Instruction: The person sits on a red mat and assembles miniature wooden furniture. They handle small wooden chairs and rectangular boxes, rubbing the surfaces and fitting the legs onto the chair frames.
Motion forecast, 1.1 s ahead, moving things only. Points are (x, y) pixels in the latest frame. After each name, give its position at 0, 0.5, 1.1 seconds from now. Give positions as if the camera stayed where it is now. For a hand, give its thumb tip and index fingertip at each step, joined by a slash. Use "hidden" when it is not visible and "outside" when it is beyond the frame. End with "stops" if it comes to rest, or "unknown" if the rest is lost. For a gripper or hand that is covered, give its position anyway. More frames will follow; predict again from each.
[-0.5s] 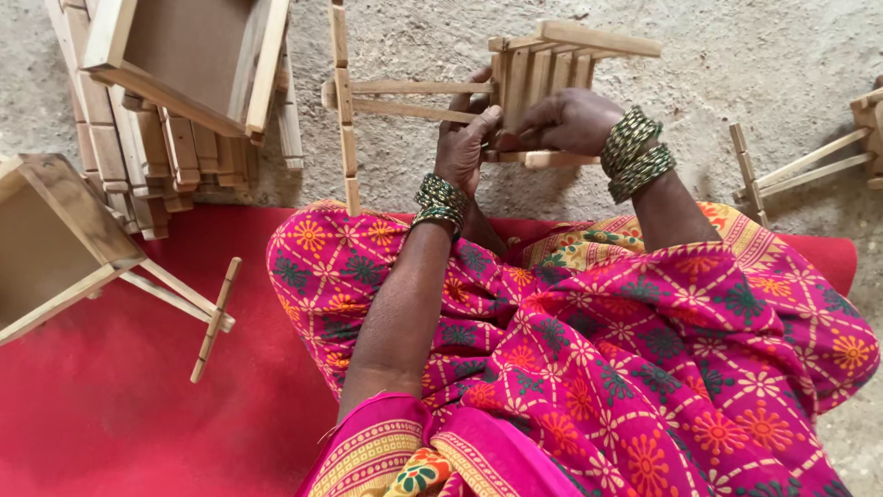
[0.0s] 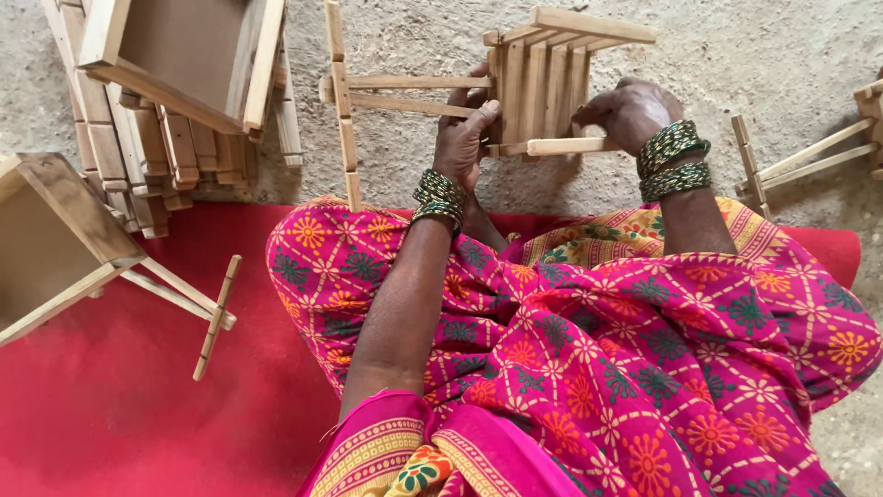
small brown sandpaper piece: (578, 123) (571, 115) (582, 104)
right hand: (589, 127)/(583, 114) (592, 111)/(595, 100) (597, 117)/(593, 115)

